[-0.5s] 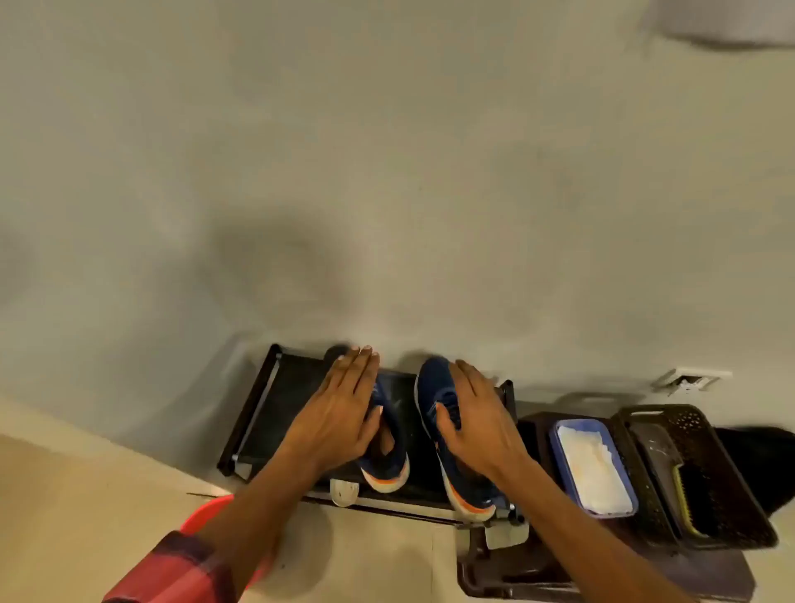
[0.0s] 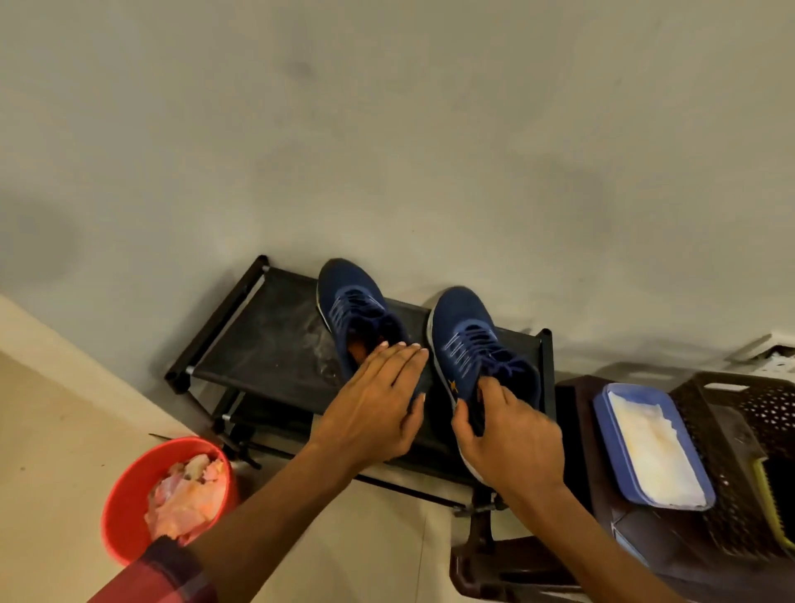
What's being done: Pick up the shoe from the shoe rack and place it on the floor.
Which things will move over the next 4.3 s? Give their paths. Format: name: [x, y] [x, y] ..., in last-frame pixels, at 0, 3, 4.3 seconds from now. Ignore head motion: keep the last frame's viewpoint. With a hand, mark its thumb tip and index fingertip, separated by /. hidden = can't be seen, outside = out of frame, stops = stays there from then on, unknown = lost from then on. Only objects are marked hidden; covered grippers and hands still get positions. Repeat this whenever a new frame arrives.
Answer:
navy blue sneaker: [363, 326] [363, 326] outside
left hand: [421, 397]/[419, 352] [624, 506]/[614, 431] outside
right hand: [462, 406]/[483, 400] [708, 492]/[709, 453] outside

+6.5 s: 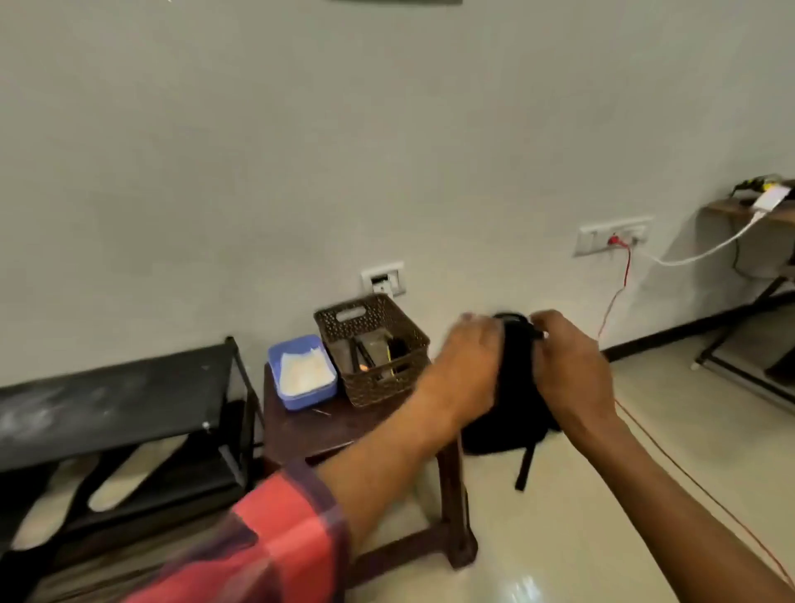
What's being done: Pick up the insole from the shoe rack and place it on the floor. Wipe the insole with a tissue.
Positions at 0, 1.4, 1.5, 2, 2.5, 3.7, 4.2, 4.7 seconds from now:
white insole with dark worn toe: [52, 504] [23, 485] [23, 486] outside hidden outside outside outside
white insole with light grey toe: [137, 472] [88, 460] [87, 462] outside hidden outside outside outside
left hand: [483, 366]/[497, 314] [24, 539]/[40, 503] [14, 543]/[40, 510] outside unknown
right hand: [547, 346]/[537, 321] [79, 498]/[82, 493] [91, 498]/[81, 493] outside unknown

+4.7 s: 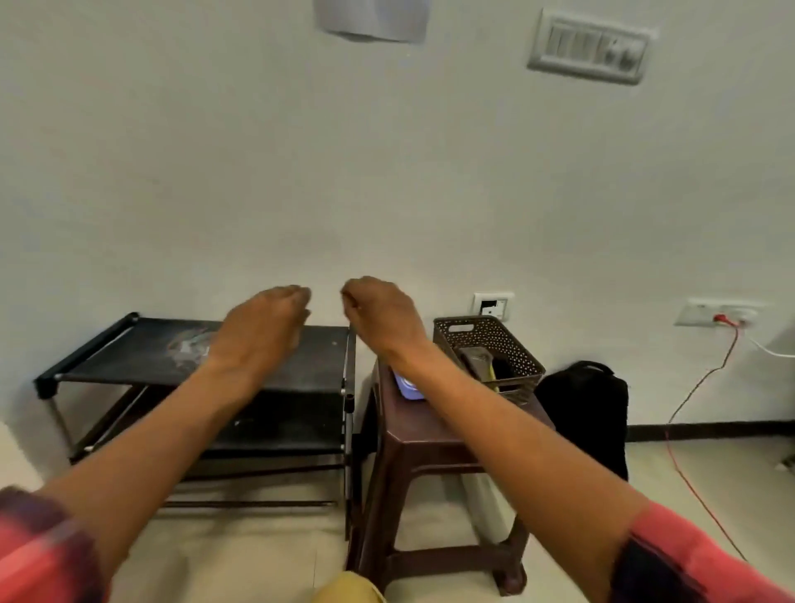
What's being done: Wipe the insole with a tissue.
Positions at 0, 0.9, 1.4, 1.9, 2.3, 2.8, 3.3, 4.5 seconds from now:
white tissue: hidden [409, 344] [392, 284] [186, 178] outside outside outside outside
left hand: [300, 320]/[307, 294] [415, 360]/[416, 359] [403, 292]/[381, 285] [146, 152]/[157, 173] outside outside outside outside
right hand: [351, 303]/[352, 306] [433, 353]/[431, 348] [407, 284]/[411, 286] [211, 137]/[225, 145] outside outside outside outside

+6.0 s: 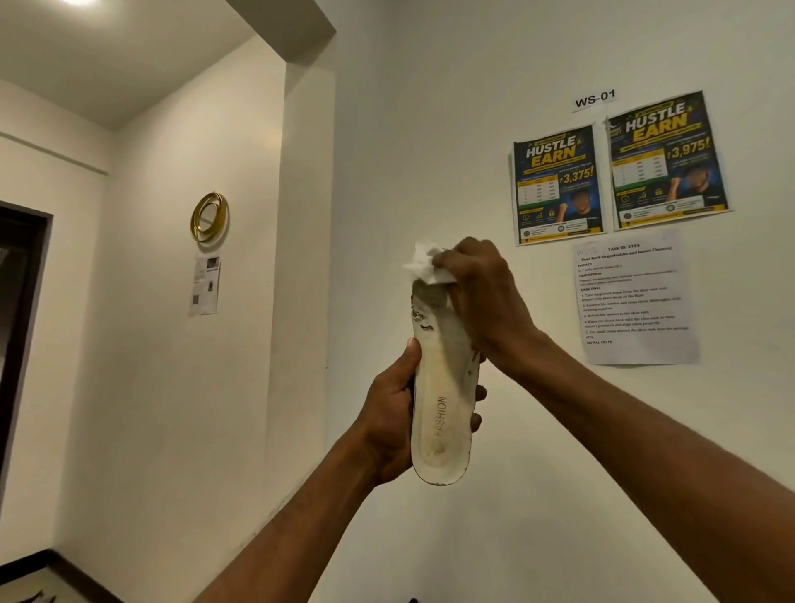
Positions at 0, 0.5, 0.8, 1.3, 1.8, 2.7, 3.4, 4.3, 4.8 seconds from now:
white insole with light grey toe: [443, 373] [422, 365] [407, 351] [394, 325] [390, 311] [390, 302] [394, 303] [402, 310] [413, 312]
white tissue: [427, 264] [414, 275] [385, 301] [394, 323] [400, 358] [416, 390] [411, 377] [418, 383] [420, 374]
left hand: [418, 339]/[476, 362] [392, 337]/[448, 352] [378, 327]/[427, 331] [365, 319]/[410, 315] [358, 303]/[412, 306] [359, 294]/[417, 296] [369, 295]/[425, 299] [369, 302]/[425, 311] [382, 303]/[438, 313]
right hand: [441, 290]/[443, 265] [432, 304]/[427, 278] [408, 314]/[397, 303] [411, 355]/[404, 338] [404, 385]/[401, 369] [429, 418]/[421, 391] [428, 404]/[420, 374] [436, 402]/[423, 375] [441, 388]/[429, 366]

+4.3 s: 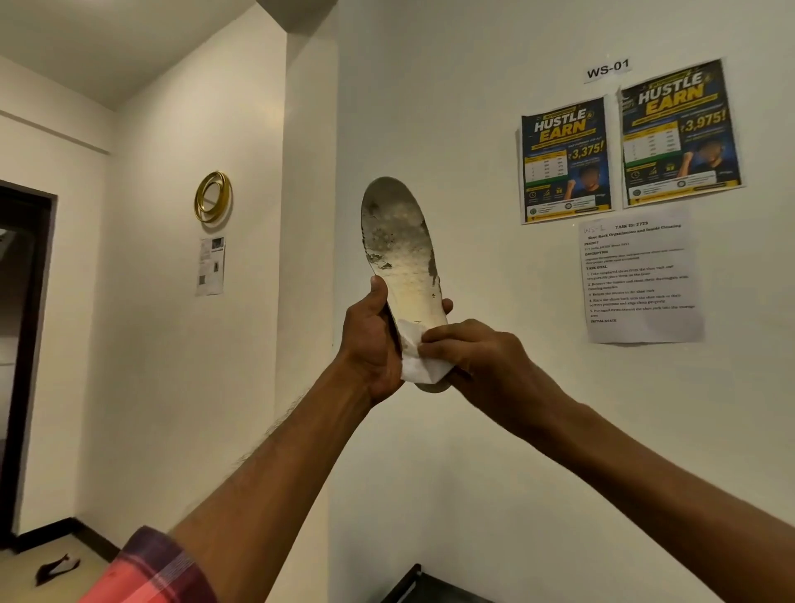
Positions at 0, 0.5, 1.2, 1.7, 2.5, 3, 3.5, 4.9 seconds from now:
white insole with light grey toe: [406, 283] [418, 285] [435, 298] [442, 307] [449, 315] [445, 312] [429, 300] [391, 279]
white tissue: [422, 354] [424, 345] [426, 310] [429, 267] [429, 217] [402, 251] [399, 267] [404, 383]
left hand: [373, 276]/[430, 284] [386, 276]/[442, 286] [408, 282]/[451, 284] [416, 282]/[461, 289] [424, 284]/[473, 298] [417, 282]/[464, 289] [402, 281]/[441, 273] [358, 264]/[416, 275]
right hand: [440, 373]/[427, 346] [445, 359]/[433, 337] [438, 333]/[430, 308] [441, 303]/[436, 277] [448, 245]/[441, 220] [425, 270]/[413, 249] [415, 292]/[406, 276] [429, 390]/[413, 374]

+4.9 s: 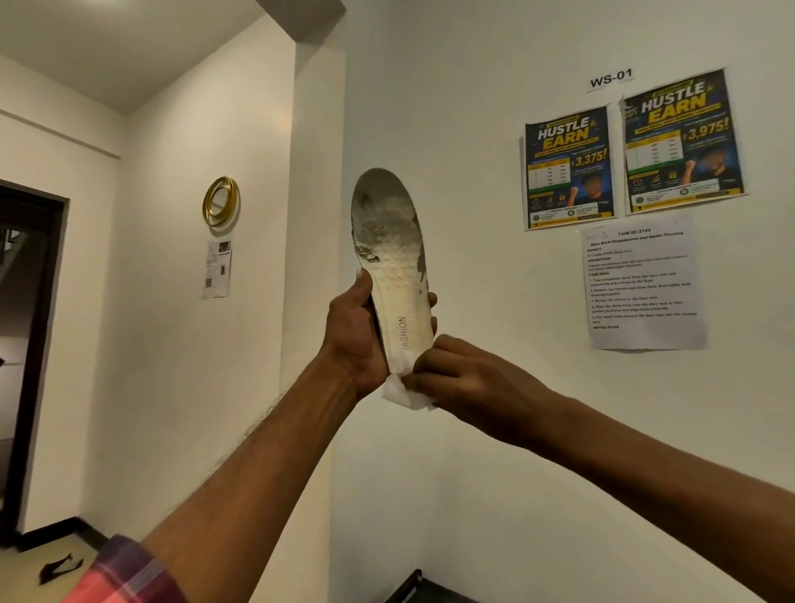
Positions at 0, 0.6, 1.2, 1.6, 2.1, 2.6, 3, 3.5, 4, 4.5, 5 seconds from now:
white insole with light grey toe: [395, 283] [410, 279] [434, 291] [445, 303] [455, 319] [454, 326] [455, 329] [432, 309] [409, 281] [392, 280] [388, 286]
white tissue: [406, 385] [442, 345] [435, 305] [449, 277] [456, 237] [445, 231] [428, 248] [413, 276] [392, 329] [389, 384] [395, 404]
left hand: [363, 269]/[419, 280] [379, 271]/[433, 281] [402, 283]/[446, 284] [412, 285]/[459, 290] [430, 295]/[473, 302] [434, 300]/[472, 300] [429, 301]/[474, 308] [405, 289]/[445, 288] [376, 270]/[422, 280] [358, 266]/[411, 278] [355, 271]/[407, 281]
right hand: [431, 393]/[416, 376] [461, 353]/[452, 337] [454, 329]/[450, 306] [464, 300]/[463, 276] [468, 263]/[464, 233] [460, 255]/[450, 223] [443, 271]/[433, 247] [421, 300]/[418, 282] [399, 346]/[393, 340] [402, 396]/[392, 381] [420, 404]/[403, 395]

